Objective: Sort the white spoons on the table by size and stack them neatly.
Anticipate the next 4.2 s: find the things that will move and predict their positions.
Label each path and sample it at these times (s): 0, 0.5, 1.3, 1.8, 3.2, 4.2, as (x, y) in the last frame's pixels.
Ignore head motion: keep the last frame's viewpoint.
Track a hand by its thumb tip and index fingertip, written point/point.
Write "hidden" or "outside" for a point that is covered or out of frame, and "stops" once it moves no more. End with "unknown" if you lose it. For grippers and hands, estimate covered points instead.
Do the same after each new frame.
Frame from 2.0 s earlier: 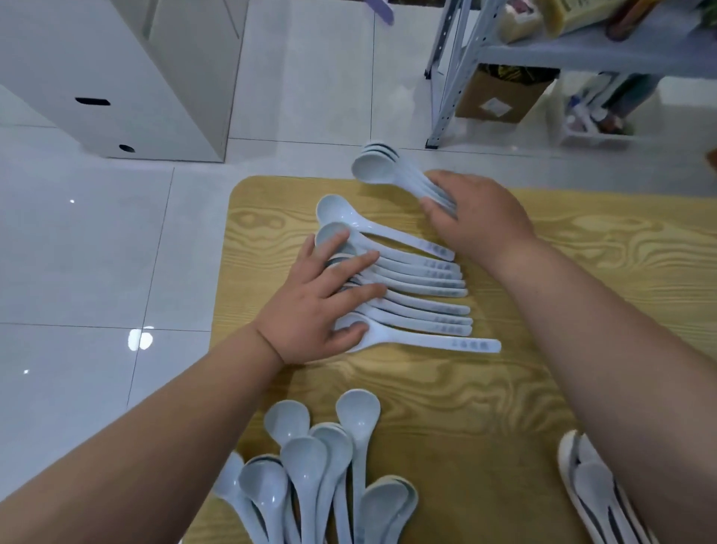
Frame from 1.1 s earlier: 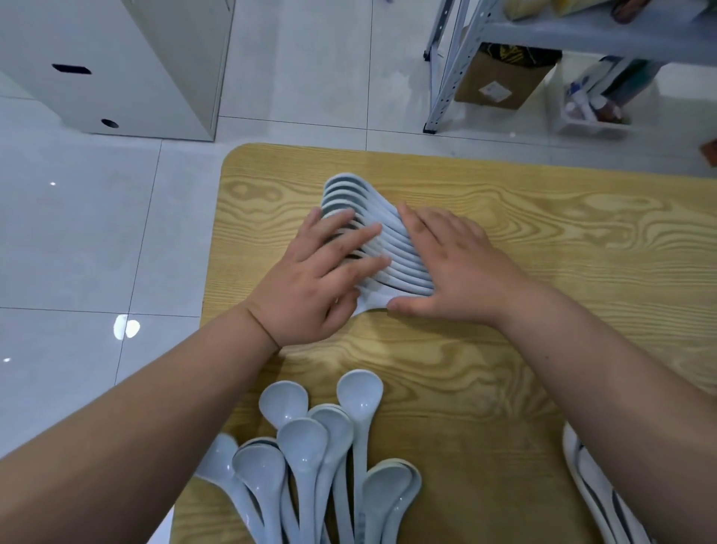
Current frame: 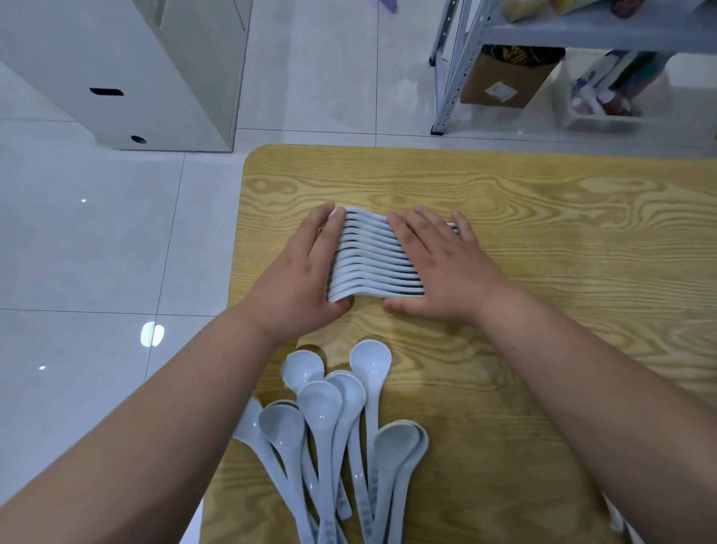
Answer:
row of nested white spoons: (375, 256) (380, 257) (386, 251) stops
nested white long spoons: (389, 482) (389, 482) (389, 482) (389, 482) (407, 486) outside
white long-handled spoon: (294, 469) (294, 469) (294, 469) (294, 469) (289, 502) outside
left hand: (351, 293)/(336, 211) (377, 292)/(346, 221) (376, 279)/(345, 220) (349, 288)/(347, 253) (243, 468)/(234, 470) outside/(628, 507)
right hand: (385, 298)/(393, 212) (384, 298)/(391, 215) (394, 289)/(408, 204) (417, 286)/(420, 215) outside/(390, 520) outside

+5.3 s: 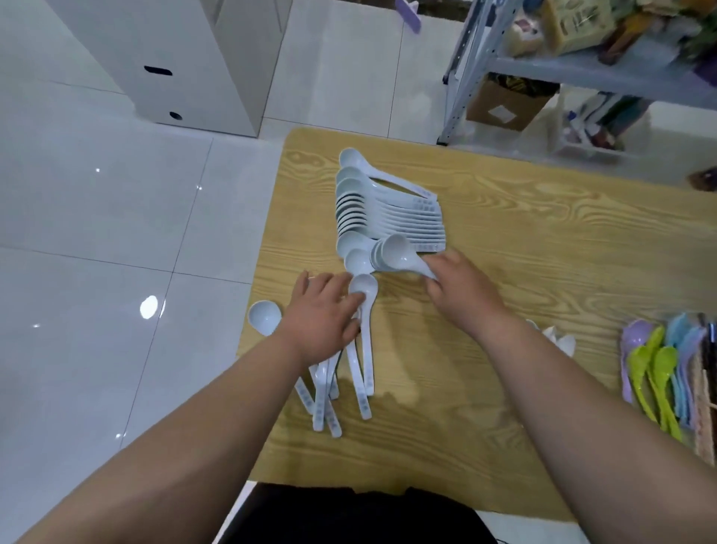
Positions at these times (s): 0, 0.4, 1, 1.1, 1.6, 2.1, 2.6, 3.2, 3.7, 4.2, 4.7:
nested white long spoons: (417, 264) (396, 269) (393, 272) (391, 273) (391, 275) (401, 279) stops
white long-handled spoon: (366, 331) (366, 331) (366, 331) (366, 331) (366, 331) (366, 331) (404, 373) (428, 417) (377, 482) (362, 446) (347, 399)
white long-handled spoon: (320, 381) (320, 381) (320, 381) (320, 381) (320, 381) (320, 381) (332, 412) (354, 478) (375, 519) (355, 458) (342, 404)
white long-handled spoon: (272, 331) (272, 331) (272, 331) (272, 331) (272, 331) (272, 331) (272, 331) (272, 331) (272, 331) (286, 374) (280, 373)
left hand: (352, 322)/(351, 304) (351, 337)/(350, 319) (353, 338)/(351, 319) (354, 343)/(354, 322) (357, 346)/(359, 320) (332, 358)/(323, 326) (325, 345)/(326, 338) (293, 396)/(315, 391) (320, 362)/(346, 380) (283, 354)/(281, 344) (245, 334)/(238, 338)
right hand: (429, 280)/(420, 265) (411, 275)/(401, 264) (391, 283)/(383, 255) (395, 288)/(379, 259) (387, 290)/(382, 261) (385, 366)/(381, 336) (418, 397)/(407, 374) (434, 427)/(425, 411) (386, 482)/(368, 463) (365, 450)/(360, 445) (353, 403)/(345, 407)

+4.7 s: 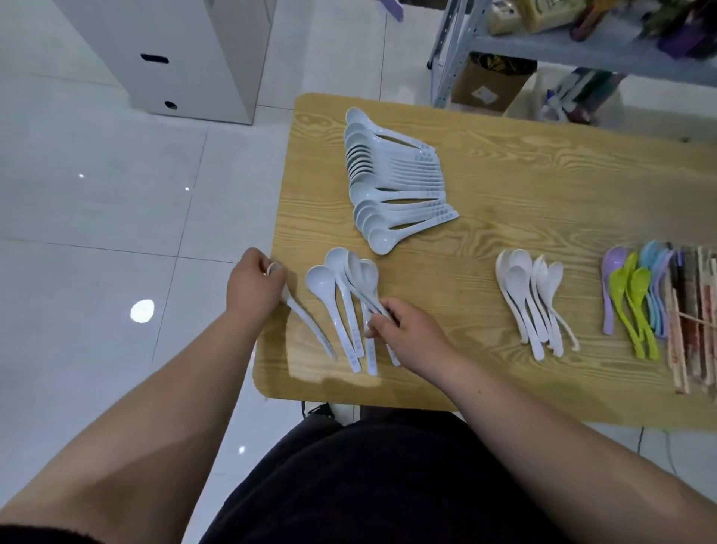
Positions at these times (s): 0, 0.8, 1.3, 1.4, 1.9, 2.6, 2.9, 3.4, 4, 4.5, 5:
row of nested white spoons: (394, 176) (394, 176) (394, 176) (394, 176) (392, 177) (388, 195) (387, 199) (387, 203) (384, 204) stops
white long-handled spoon: (373, 301) (375, 324) (415, 244) (411, 242) (404, 242) hidden hidden hidden hidden hidden hidden
white long-handled spoon: (301, 312) (369, 329) hidden hidden hidden hidden hidden hidden hidden hidden hidden
left hand: (272, 269)/(266, 272) (360, 266)/(356, 249) (381, 226)/(363, 202) (399, 243)/(371, 203) (401, 240)/(390, 197) (378, 224)/(375, 181) (374, 227)/(351, 170) (369, 240)/(376, 193) (352, 230)/(353, 218) (358, 250)/(354, 237) (356, 239)/(354, 220)
right hand: (376, 313)/(369, 318) (372, 301)/(357, 315) (433, 246)/(427, 232) (430, 242)/(422, 229) (419, 232)/(412, 217) (377, 148)/(370, 127) (372, 178)/(380, 141) (378, 222)/(380, 155) (378, 226)/(377, 156) stops

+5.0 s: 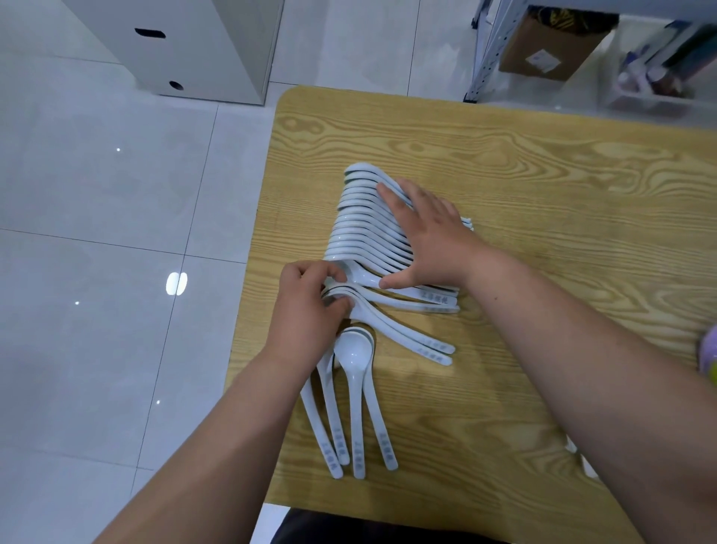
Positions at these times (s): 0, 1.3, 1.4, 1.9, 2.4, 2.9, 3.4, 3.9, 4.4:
row of nested white spoons: (390, 238) (388, 245) (389, 245) (390, 245) (391, 249) (389, 253) (397, 252) (401, 248) (400, 244)
left hand: (347, 296)/(344, 274) (347, 293)/(344, 269) (348, 298)/(349, 275) (347, 303)/(354, 294) (378, 306)/(368, 248) (379, 298)/(357, 224) (381, 299)/(363, 229) (395, 299)/(373, 231) (396, 297)/(372, 230)
right hand: (378, 283)/(383, 184) (377, 306)/(377, 198) (377, 305)/(376, 199) (376, 307)/(376, 200) (374, 302)/(375, 204) (377, 313)/(371, 201) (381, 210)/(390, 161) (393, 193)/(387, 184) (407, 217)/(417, 190)

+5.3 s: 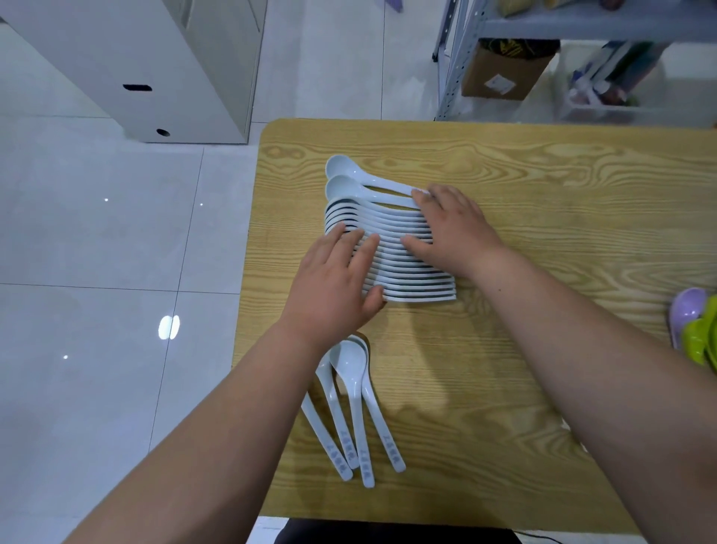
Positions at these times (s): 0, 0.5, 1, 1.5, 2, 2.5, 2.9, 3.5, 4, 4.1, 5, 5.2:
nested white long spoons: (361, 400) (361, 400) (365, 390) (312, 433) (311, 443) (438, 475) (455, 451) (405, 386) (409, 389) (422, 397) (409, 388) (391, 363)
white long-handled spoon: (315, 421) (315, 421) (318, 404) (272, 449) (308, 462) (424, 477) (438, 445) (394, 385) (397, 392) (409, 400) hidden hidden
white long-handled spoon: (333, 400) (333, 400) (333, 400) (333, 400) (333, 400) (333, 400) (333, 400) (336, 378) (389, 406) (401, 411) hidden hidden
left hand: (379, 284)/(366, 239) (314, 387)/(312, 344) (290, 370)/(275, 365) (241, 382)/(256, 367) (246, 374)/(273, 380) (404, 396)/(402, 389) (354, 362)/(370, 368) (307, 337)/(300, 338) (363, 344)/(372, 354) (381, 336)/(393, 344) (366, 402)/(366, 370) (355, 374)/(357, 346)
right hand: (404, 236)/(417, 189) (394, 378)/(392, 344) (365, 413)/(379, 395) (314, 454)/(315, 459) (323, 451)/(310, 397) (429, 517)/(440, 467) (466, 473)/(471, 489) (408, 407)/(416, 427) (423, 413)/(459, 442) (434, 418)/(465, 444) (428, 404)/(436, 387) (412, 380)/(416, 348)

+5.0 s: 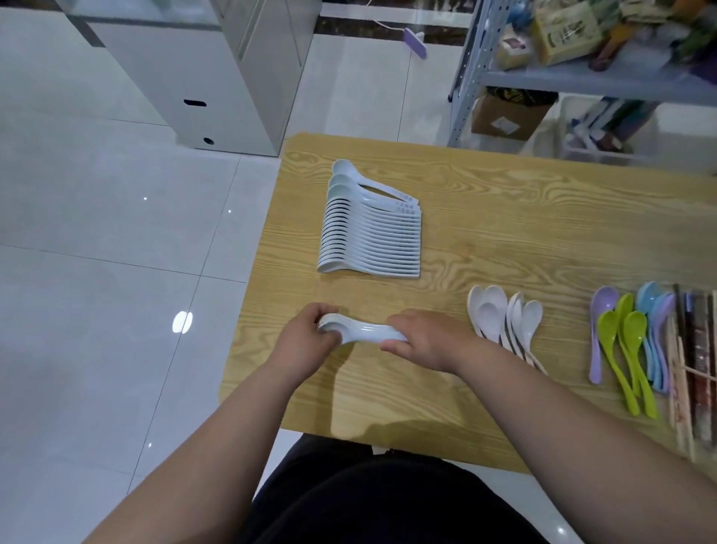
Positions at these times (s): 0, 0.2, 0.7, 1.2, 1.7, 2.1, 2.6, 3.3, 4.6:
row of nested white spoons: (372, 230) (372, 230) (372, 230) (370, 236) (373, 243) (371, 246) (367, 250) (361, 276) (361, 274)
nested white long spoons: (370, 331) (361, 317) (358, 301) (364, 283) hidden hidden hidden hidden hidden
left hand: (336, 335)/(339, 313) (333, 322)/(336, 301) (346, 310)/(334, 260) (356, 295)/(347, 246) (356, 288)/(352, 244) (368, 292)/(351, 239) (364, 299)/(340, 243) (361, 327)/(341, 270) (361, 329)/(339, 271)
right hand: (381, 342)/(392, 336) (375, 330)/(384, 312) (374, 312)/(375, 290) (378, 263)/(381, 254) (368, 184)/(356, 161) (361, 196)/(349, 186) (356, 210)/(353, 193) (356, 243)/(362, 224) (360, 254)/(366, 224)

